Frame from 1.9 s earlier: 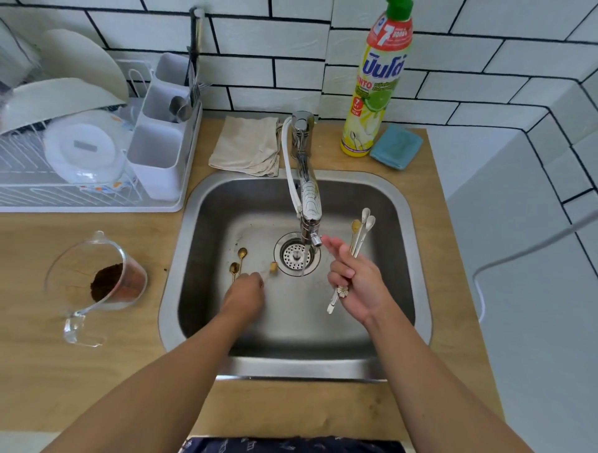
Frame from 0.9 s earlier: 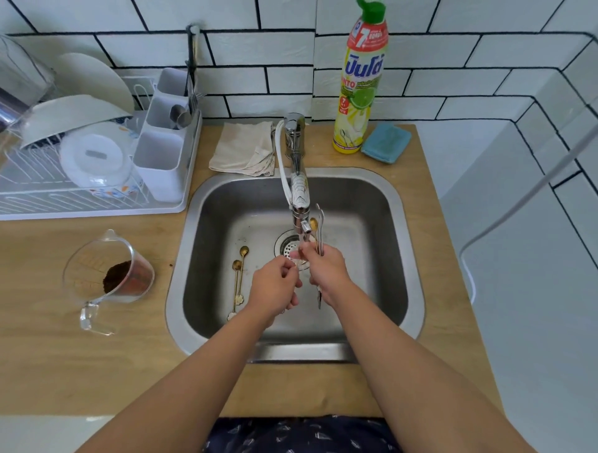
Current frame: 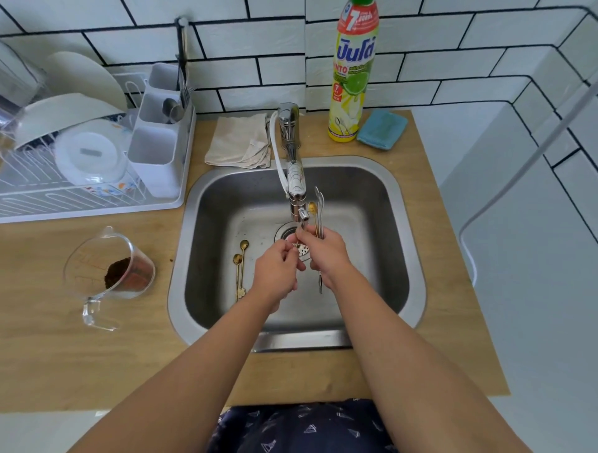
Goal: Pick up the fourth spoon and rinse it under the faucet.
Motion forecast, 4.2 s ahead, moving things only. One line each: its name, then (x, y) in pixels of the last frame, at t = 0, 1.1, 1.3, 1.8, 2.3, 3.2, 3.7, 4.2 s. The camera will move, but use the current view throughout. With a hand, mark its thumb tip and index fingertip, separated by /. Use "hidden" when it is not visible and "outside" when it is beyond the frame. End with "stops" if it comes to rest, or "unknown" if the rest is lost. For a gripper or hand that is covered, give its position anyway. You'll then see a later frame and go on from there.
bunch of silver and gold spoons: (320, 237) (321, 236) (323, 237) (323, 238) (324, 237) (322, 241) (351, 223) (350, 228)
small gold spoon: (292, 250) (294, 262) (293, 256) (292, 256) (293, 256) (290, 261) (317, 229) (320, 228)
left hand: (292, 247)/(299, 251) (297, 247)/(301, 252) (295, 249)/(303, 261) (292, 249)/(301, 262) (295, 248)/(303, 267) (287, 252)/(296, 270) (298, 244)/(302, 248) (301, 229)/(303, 238)
right hand: (299, 233)/(294, 234) (301, 231)/(295, 231) (298, 233)/(301, 232) (296, 237)/(297, 233) (303, 227)/(303, 236) (302, 230)/(296, 238) (330, 208)/(327, 213) (330, 216)/(325, 222)

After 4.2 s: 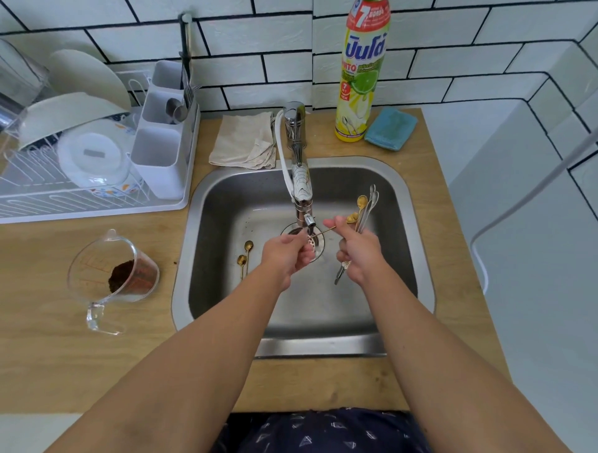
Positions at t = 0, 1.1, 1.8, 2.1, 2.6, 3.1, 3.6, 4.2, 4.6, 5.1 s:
bunch of silver and gold spoons: (357, 232) (348, 230) (345, 233) (329, 241) (333, 238) (321, 253) (327, 243) (314, 255) (324, 247) (327, 247)
small gold spoon: (326, 231) (322, 225) (321, 233) (307, 243) (304, 246) (296, 251) (292, 251) (292, 253) (295, 256) (299, 260)
left hand: (307, 232)/(308, 241) (309, 232)/(317, 236) (313, 244)/(321, 245) (300, 254)/(305, 259) (293, 254)/(300, 262) (287, 251)/(294, 261) (285, 252)/(294, 263) (284, 250)/(292, 265) (291, 259)/(294, 267) (289, 263)/(299, 276)
right hand: (336, 219)/(331, 225) (327, 220)/(320, 225) (322, 223)/(317, 227) (301, 235)/(298, 239) (306, 232)/(303, 233) (292, 245)/(291, 245) (297, 238)/(296, 238) (286, 247)/(288, 249) (297, 241)/(292, 245) (300, 240)/(299, 243)

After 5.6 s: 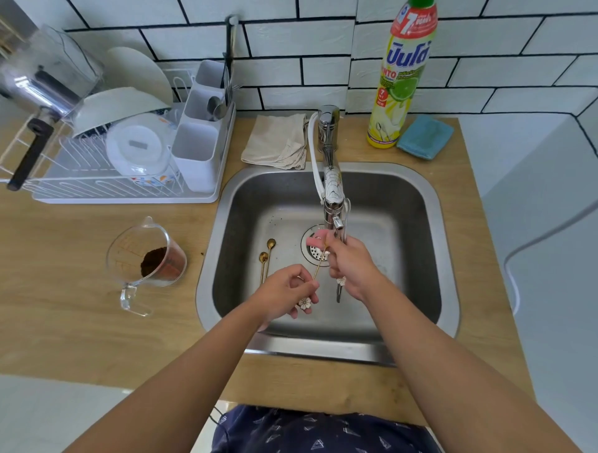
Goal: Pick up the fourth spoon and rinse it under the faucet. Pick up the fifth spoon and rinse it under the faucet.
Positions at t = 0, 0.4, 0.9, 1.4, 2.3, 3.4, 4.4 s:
bunch of silver and gold spoons: (342, 248) (358, 234) (340, 240) (360, 247) (353, 258) (343, 252) (347, 245)
small gold spoon: (318, 270) (341, 253) (334, 235) (354, 240) hidden hidden hidden
small gold spoon: (267, 267) (267, 267) (267, 267) (267, 263) (307, 267) (308, 267) (309, 260)
left hand: (319, 280)/(314, 286) (327, 283)/(326, 280) (324, 261)/(319, 260) (275, 268)/(269, 267) (307, 274)/(307, 276) (308, 269)/(300, 275) (306, 262)/(314, 275)
right hand: (330, 234)/(319, 236) (350, 221)/(342, 219) (329, 231)/(318, 240) (349, 236)/(343, 240) (328, 244)/(330, 243) (321, 237)/(317, 244) (327, 235)/(319, 233)

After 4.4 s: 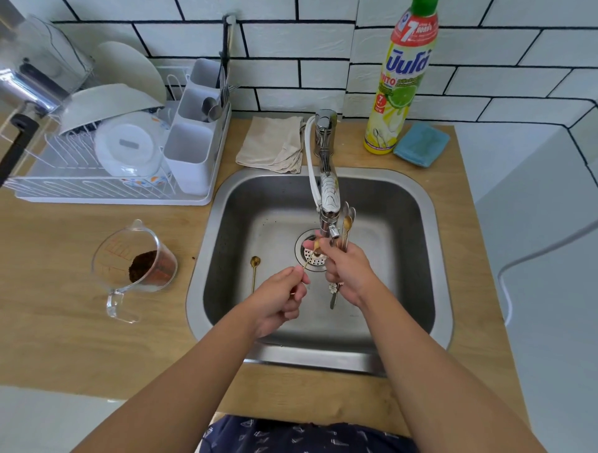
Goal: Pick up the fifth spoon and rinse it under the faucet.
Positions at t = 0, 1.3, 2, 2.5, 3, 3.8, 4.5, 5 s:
bunch of silver and gold spoons: (342, 252) (346, 252) (344, 254) (367, 250) (379, 255) (378, 251) stops
small gold spoon: (304, 268) (307, 270) (307, 270) (338, 241) (351, 243) stops
left hand: (300, 268)/(308, 282) (300, 270)/(309, 283) (303, 271)/(308, 287) (312, 253)/(321, 254) (334, 243)/(337, 251) (326, 245)/(335, 261) (337, 255)/(333, 252) (334, 252)/(335, 257)
right hand: (322, 241)/(314, 239) (329, 237)/(318, 239) (323, 239)/(319, 245) (349, 231)/(340, 238) (363, 236)/(354, 242) (359, 227)/(352, 238) (359, 231)/(354, 236) (360, 228)/(353, 233)

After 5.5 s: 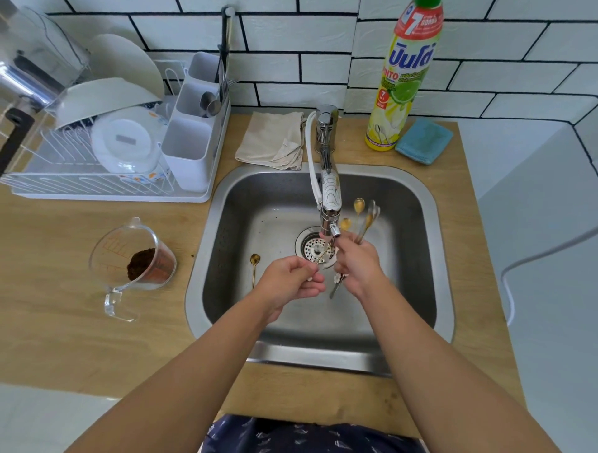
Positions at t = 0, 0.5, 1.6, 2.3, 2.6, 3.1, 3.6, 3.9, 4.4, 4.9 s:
bunch of silver and gold spoons: (355, 247) (348, 255) (355, 257) (340, 265) (350, 257) (346, 257) (351, 256) (351, 257) (346, 255) (346, 254)
small gold spoon: (327, 252) (319, 260) (318, 261) (315, 262) (312, 263) (307, 272) stops
left hand: (314, 266)/(317, 271) (308, 264)/(315, 269) (313, 264)/(317, 285) (307, 255)/(311, 284) (307, 257)/(306, 281) (307, 273)/(295, 303) (298, 274)/(304, 292) stops
right hand: (331, 235)/(331, 237) (318, 244)/(316, 248) (328, 242)/(325, 243) (311, 253)/(315, 258) (322, 241)/(323, 246) (320, 245)/(326, 244) (330, 242)/(329, 246) (329, 241)/(328, 248) (315, 247)/(320, 242) (321, 242)/(317, 242)

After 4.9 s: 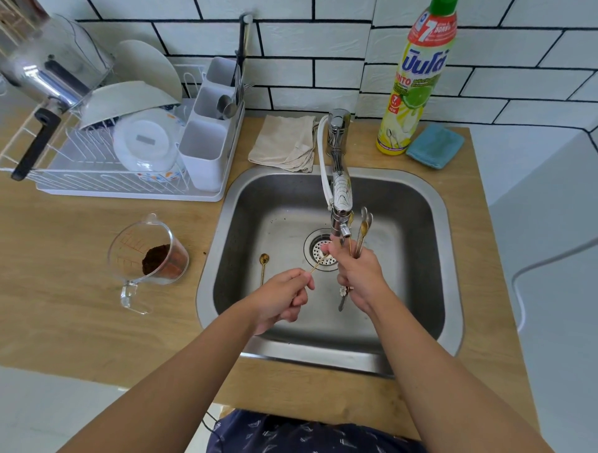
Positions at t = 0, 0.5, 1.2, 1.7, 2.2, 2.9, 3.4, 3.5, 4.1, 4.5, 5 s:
bunch of silver and gold spoons: (355, 256) (353, 257) (348, 262) (392, 251) (399, 255) (392, 254) (388, 249) (383, 246) (358, 246) (359, 247) (368, 248)
small gold spoon: (313, 270) (313, 274) (318, 269) (366, 240) (370, 242) (362, 244) (361, 238) (357, 242) (337, 252) (347, 251) (357, 250)
left hand: (306, 275)/(311, 289) (304, 279)/(297, 293) (311, 267)/(313, 284) (339, 240)/(344, 243) (343, 238)/(349, 247) (335, 240)/(341, 257) (335, 239)/(342, 256) (337, 254)/(345, 263) (320, 276)/(315, 274) (332, 274)/(328, 273) (323, 249)/(327, 260)
right hand: (331, 243)/(327, 243) (336, 240)/(329, 246) (326, 245)/(320, 252) (379, 230)/(366, 235) (383, 231)/(379, 240) (373, 228)/(364, 236) (371, 226)/(364, 232) (365, 224)/(364, 230) (340, 233)/(335, 236) (346, 232)/(339, 245) (362, 231)/(353, 242)

